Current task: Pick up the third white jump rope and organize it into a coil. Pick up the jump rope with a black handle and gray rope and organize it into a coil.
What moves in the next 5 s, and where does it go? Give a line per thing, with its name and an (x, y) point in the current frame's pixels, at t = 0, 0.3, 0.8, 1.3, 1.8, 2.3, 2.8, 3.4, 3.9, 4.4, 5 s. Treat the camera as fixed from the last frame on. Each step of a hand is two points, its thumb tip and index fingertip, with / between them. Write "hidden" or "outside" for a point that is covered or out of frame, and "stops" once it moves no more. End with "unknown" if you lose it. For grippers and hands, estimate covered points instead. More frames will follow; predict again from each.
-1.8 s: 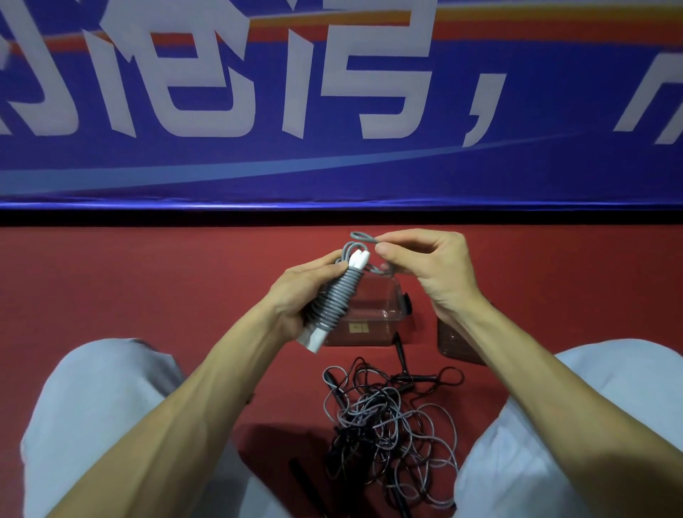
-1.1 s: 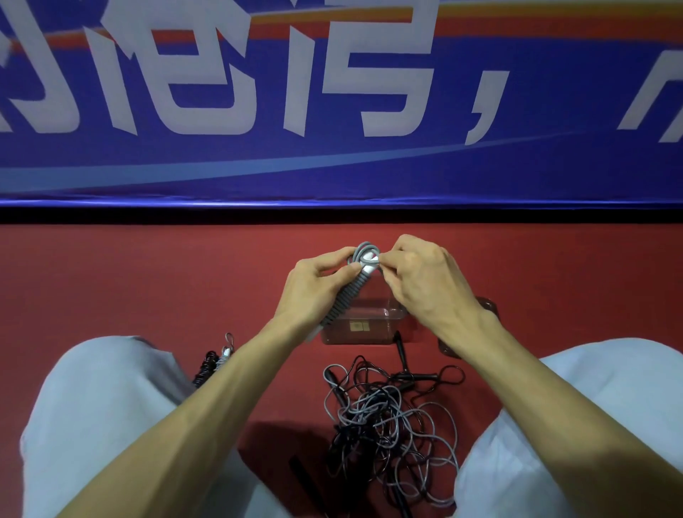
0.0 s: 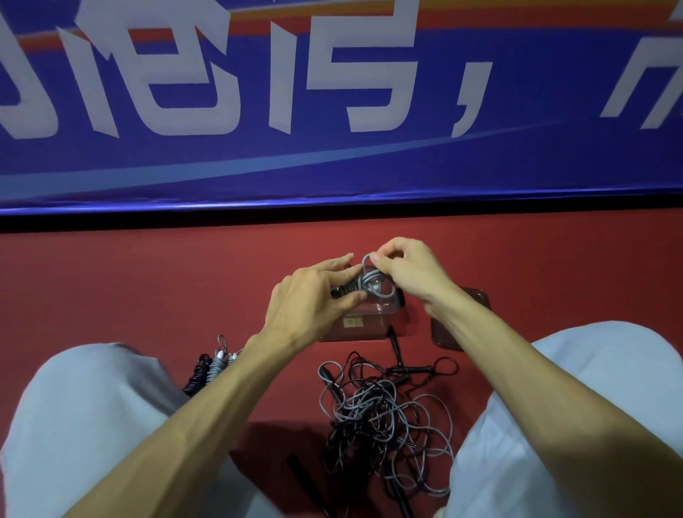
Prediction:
white-handled jump rope with gray cord: (344, 287) (342, 289) (344, 291) (346, 299) (329, 312) (322, 310) (264, 335) (196, 366) (200, 374) stops
left hand: (367, 290)/(365, 259) (362, 290)/(362, 261) (366, 294)/(355, 275) (378, 313)/(364, 291) (360, 294)/(347, 288) (345, 286)/(333, 284) (268, 339)/(268, 315) (202, 363)/(191, 351) (236, 372)/(244, 361) (317, 377)/(324, 376) (349, 355)/(358, 350)
right hand: (371, 251)/(373, 260) (377, 252)/(380, 262) (377, 255)/(371, 261) (390, 249)/(386, 255) (387, 241)/(381, 243) (391, 240)/(393, 240) (307, 277)/(304, 273) (275, 356)/(269, 355) (299, 367)/(293, 367) (388, 353)/(377, 352) (404, 371)/(404, 374)

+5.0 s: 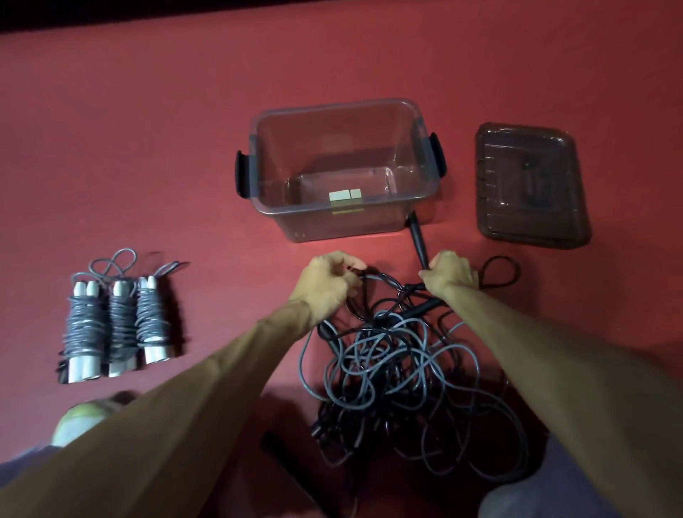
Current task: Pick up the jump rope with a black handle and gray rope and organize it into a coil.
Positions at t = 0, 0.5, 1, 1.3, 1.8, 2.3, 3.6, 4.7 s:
black-handled jump rope with gray cord: (393, 347) (424, 326) hidden hidden hidden hidden hidden hidden
left hand: (346, 281)/(363, 272) (350, 242)/(374, 234) unknown
right hand: (431, 278)/(430, 279) (515, 198)/(515, 194) unknown

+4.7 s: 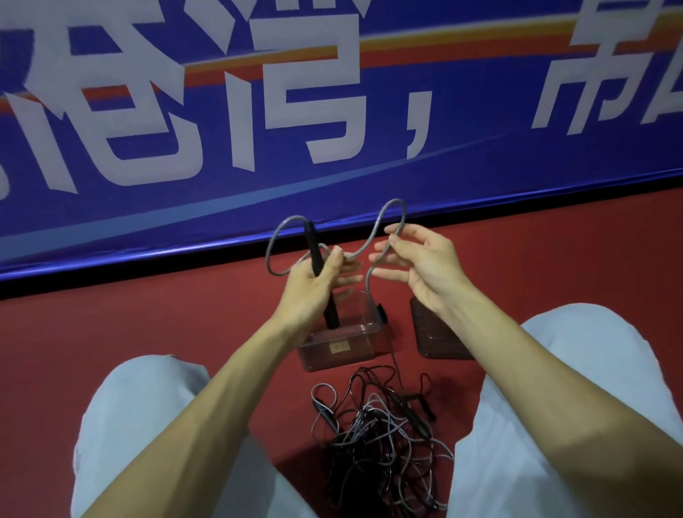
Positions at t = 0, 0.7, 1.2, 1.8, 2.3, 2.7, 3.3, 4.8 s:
black-handled jump rope with gray cord: (331, 269) (337, 282) (299, 270) (333, 278) (350, 293) (316, 276) (290, 266) (309, 276)
left hand: (339, 247)/(356, 259) (356, 266)/(365, 275) (292, 228)/(305, 232) (350, 276)/(361, 267) (371, 294)/(376, 299) (332, 247)/(341, 246) (288, 224)/(297, 217) (312, 227)/(316, 231)
right hand: (389, 239)/(385, 233) (394, 241)/(390, 242) (350, 292)/(342, 295) (376, 258)/(367, 249) (392, 226)/(389, 221) (369, 278)/(358, 273) (348, 301)/(343, 304) (356, 315)/(340, 310)

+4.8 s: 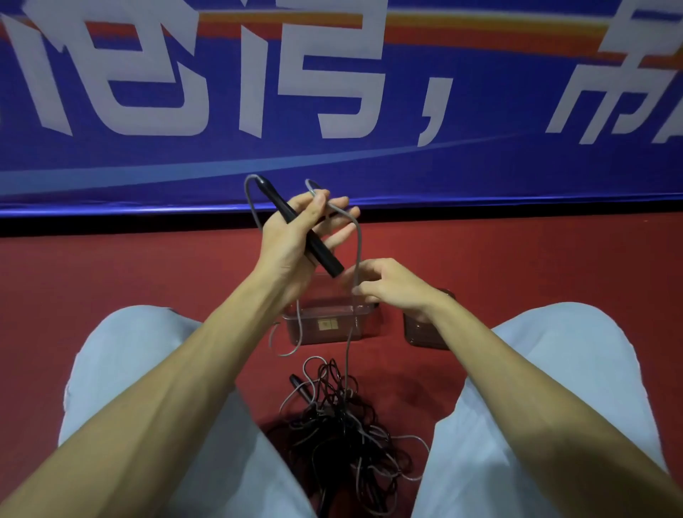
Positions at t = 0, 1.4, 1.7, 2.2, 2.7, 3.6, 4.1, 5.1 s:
black-handled jump rope with gray cord: (315, 246) (335, 265) (315, 249) (293, 242) (343, 270) (322, 258) (298, 241) (335, 276)
left hand: (325, 196)/(330, 200) (356, 243)/(358, 248) (323, 197)/(331, 200) (281, 190)/(297, 191) (356, 276)/(367, 274) (330, 204)/(340, 207) (278, 182)/(293, 178) (356, 245)/(360, 247)
right hand: (356, 292)/(340, 284) (409, 197)/(399, 201) (367, 285)/(346, 274) (358, 262)/(355, 261) (386, 206)/(384, 203) (359, 293)/(345, 284) (357, 278)/(358, 288) (429, 195)/(405, 210)

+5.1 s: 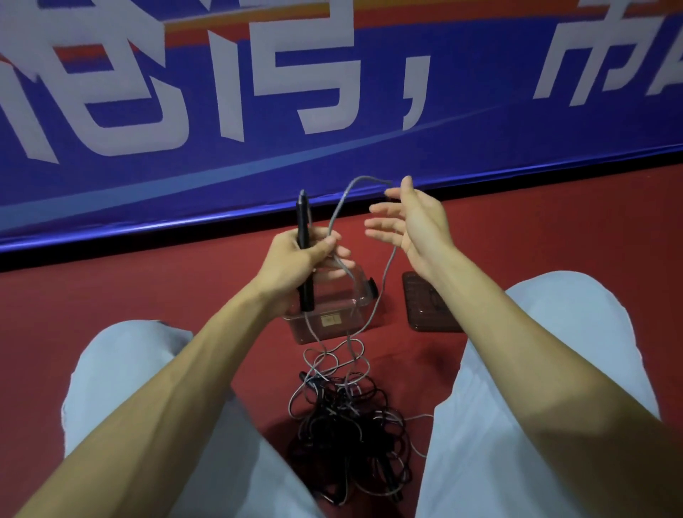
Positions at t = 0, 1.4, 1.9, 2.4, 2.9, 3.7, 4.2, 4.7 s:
black-handled jump rope with gray cord: (318, 272) (327, 272) (304, 267) (297, 256) (330, 273) (327, 283) (336, 262) (343, 264)
left hand: (335, 238)/(339, 240) (346, 264)/(353, 266) (306, 212)/(311, 214) (272, 193)/(286, 198) (345, 249)/(355, 251) (344, 268)/(341, 282) (349, 262)/(346, 253) (363, 278)/(333, 283)
right hand: (403, 179)/(382, 197) (400, 191)/(392, 180) (363, 228)/(351, 230) (344, 255)/(340, 254) (389, 202)/(385, 198) (392, 215)/(384, 218) (347, 222)/(349, 259) (348, 213)/(375, 239)

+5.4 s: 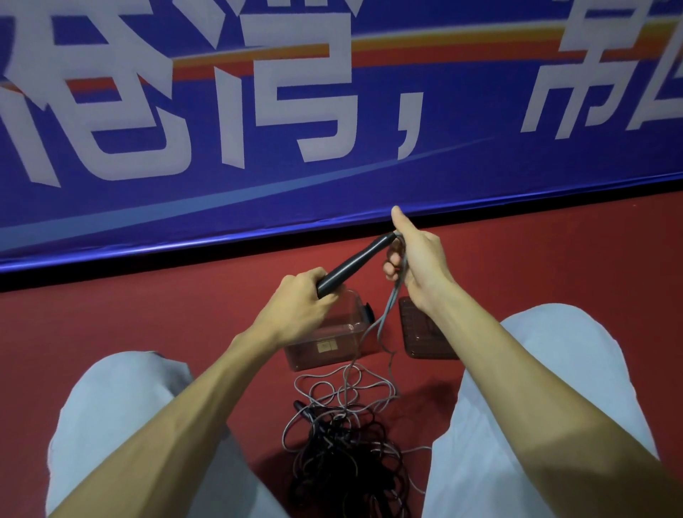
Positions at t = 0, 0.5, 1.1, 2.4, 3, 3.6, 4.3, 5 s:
black-handled jump rope with gray cord: (347, 270) (278, 233) (275, 237) (330, 247) (320, 277) (346, 310) (350, 279) (317, 255)
left hand: (340, 284)/(331, 297) (294, 228)/(290, 251) (282, 232)/(289, 251) (296, 251)/(317, 271) (296, 266)/(298, 287) (330, 272)/(313, 300) (336, 301)/(343, 296) (311, 264)/(311, 261)
right hand: (390, 208)/(393, 241) (324, 296)/(333, 304) (341, 322)/(354, 333) (362, 249)/(345, 266) (341, 287)/(338, 296) (339, 277)/(349, 288) (369, 257)/(370, 261) (355, 301)/(350, 310)

